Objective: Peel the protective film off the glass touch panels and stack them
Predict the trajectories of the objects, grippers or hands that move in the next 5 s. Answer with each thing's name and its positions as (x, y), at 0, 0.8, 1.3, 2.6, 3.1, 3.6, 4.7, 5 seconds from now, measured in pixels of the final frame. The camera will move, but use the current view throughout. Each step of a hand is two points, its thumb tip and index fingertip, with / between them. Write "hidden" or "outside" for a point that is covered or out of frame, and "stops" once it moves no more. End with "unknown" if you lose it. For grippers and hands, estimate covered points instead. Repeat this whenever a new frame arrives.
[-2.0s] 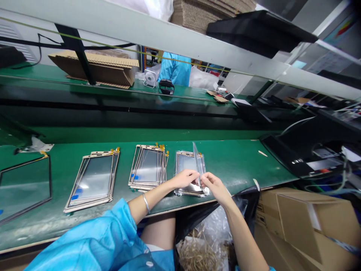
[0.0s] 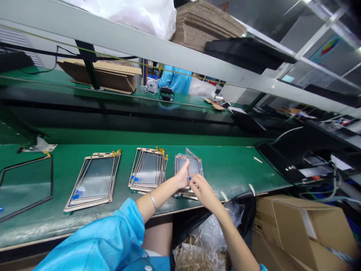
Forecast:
glass touch panel: (192, 169) (179, 166) (164, 189) (144, 166) (146, 167) stops
glass touch panel: (187, 174) (187, 174) (187, 174) (187, 174) (187, 174) (189, 175) (174, 171) (175, 184)
clear protective film: hidden (177, 166) (209, 158) (319, 267) (234, 210) hidden hidden hidden
right hand: (191, 184)/(192, 187) (177, 183)/(172, 182) (229, 161)/(228, 165) outside/(304, 260) (227, 201)/(224, 205) (200, 174)/(201, 179) (167, 196)/(161, 196) (197, 176)/(195, 177)

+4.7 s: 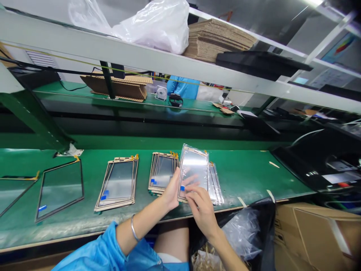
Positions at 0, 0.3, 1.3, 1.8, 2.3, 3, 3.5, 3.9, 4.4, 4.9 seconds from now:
glass touch panel: (194, 174) (195, 186) (212, 205) (165, 164) (165, 171) stops
glass touch panel: hidden hidden hidden (205, 180) (205, 180) (204, 178) (204, 180) (205, 178) (217, 182) (216, 181)
clear protective film: (194, 174) (199, 174) (192, 201) (225, 211) (252, 219) hidden hidden hidden hidden hidden
left hand: (179, 166)/(190, 168) (192, 191)/(190, 180) (184, 209)/(183, 193) (165, 163)/(159, 157) (166, 169)/(164, 160) (196, 181)/(195, 178) (201, 174)/(201, 171) (205, 176)/(204, 176) (222, 173)/(218, 177) (223, 171)/(216, 177)
right hand: (190, 198)/(185, 198) (217, 179)/(215, 181) (200, 200)/(195, 203) unknown

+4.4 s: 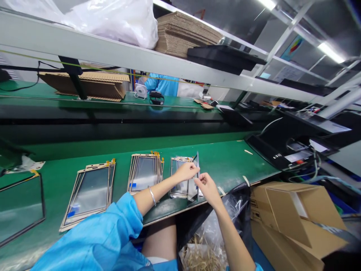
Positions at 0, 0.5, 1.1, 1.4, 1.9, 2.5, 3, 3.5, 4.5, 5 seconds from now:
glass touch panel: (195, 178) (195, 177) (191, 178) (190, 178) (182, 178) (182, 177) (170, 178) (168, 194) (156, 204) (145, 170)
clear protective film: hidden hidden hidden hidden hidden hidden (169, 178) (221, 163) (169, 204) (295, 246)
left hand: (200, 168)/(196, 172) (200, 166)/(195, 172) (201, 157)/(194, 161) (193, 158)/(192, 160) (184, 171)/(180, 176) (176, 162)/(186, 170) (151, 164)/(169, 166) (162, 195)/(164, 187) (151, 199)/(149, 199) (143, 168)/(140, 161)
right hand: (194, 177)/(199, 180) (198, 175)/(199, 182) (197, 175)/(197, 179) (195, 176)/(194, 180) (187, 176)/(187, 180) (178, 175)/(178, 181) (167, 200)/(162, 201) (239, 160)/(240, 169) (189, 196)/(185, 199) (320, 259)/(294, 237)

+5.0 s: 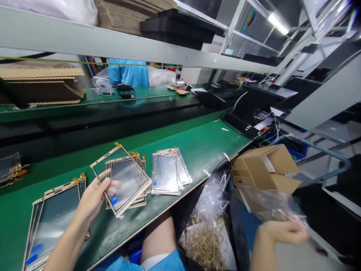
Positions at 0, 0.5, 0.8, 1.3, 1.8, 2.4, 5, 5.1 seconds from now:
glass touch panel: (166, 173) (166, 173) (164, 175) (167, 169) (168, 169) (165, 181) (125, 180) (125, 180)
clear protective film: (271, 205) (216, 185) hidden hidden hidden hidden hidden hidden
left hand: (115, 179)/(112, 171) (117, 179)/(111, 170) (151, 180)/(151, 170) (160, 167)/(161, 168) (159, 160)/(164, 160) (159, 190)/(160, 174) unknown
right hand: (289, 210)/(269, 198) (206, 176)/(207, 177) (169, 200)/(171, 185) (172, 187)/(167, 182) (163, 196)/(161, 189) (187, 165)/(188, 166) (168, 190)/(165, 176) (170, 189)/(166, 175)

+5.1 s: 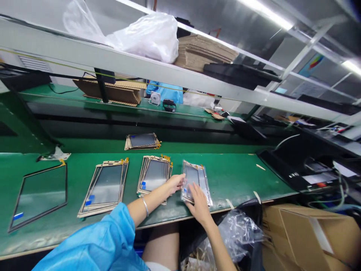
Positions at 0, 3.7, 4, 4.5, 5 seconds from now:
glass touch panel: (193, 182) (157, 181) stops
stack of glass touch panels: (142, 141) (142, 141) (182, 141) (187, 141) (191, 139)
left hand: (187, 173)/(189, 175) (166, 144)/(165, 144) (171, 141)/(170, 143) (175, 140)/(176, 143) (180, 140)/(181, 143)
right hand: (189, 200)/(189, 186) (217, 181)/(214, 182) (194, 145)/(195, 146) unknown

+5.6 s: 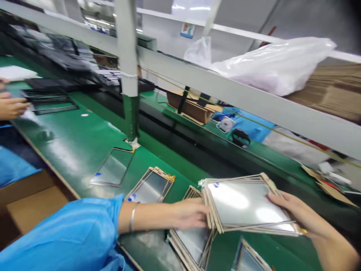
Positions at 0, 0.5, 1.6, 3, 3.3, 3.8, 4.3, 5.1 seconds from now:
glass touch panel: (252, 260) hidden outside (241, 257) (240, 256) (250, 267) (253, 264) (250, 265)
stack of glass touch panels: (247, 205) (145, 195) (155, 188) stops
left hand: (216, 210)/(219, 207) (125, 223)/(133, 227) outside (276, 269)/(260, 266) (274, 265)/(264, 261) outside/(273, 268) (260, 251)/(261, 251) outside/(265, 269)
right hand: (263, 192)/(254, 191) (157, 175)/(158, 174) outside outside (279, 261)/outside outside outside outside

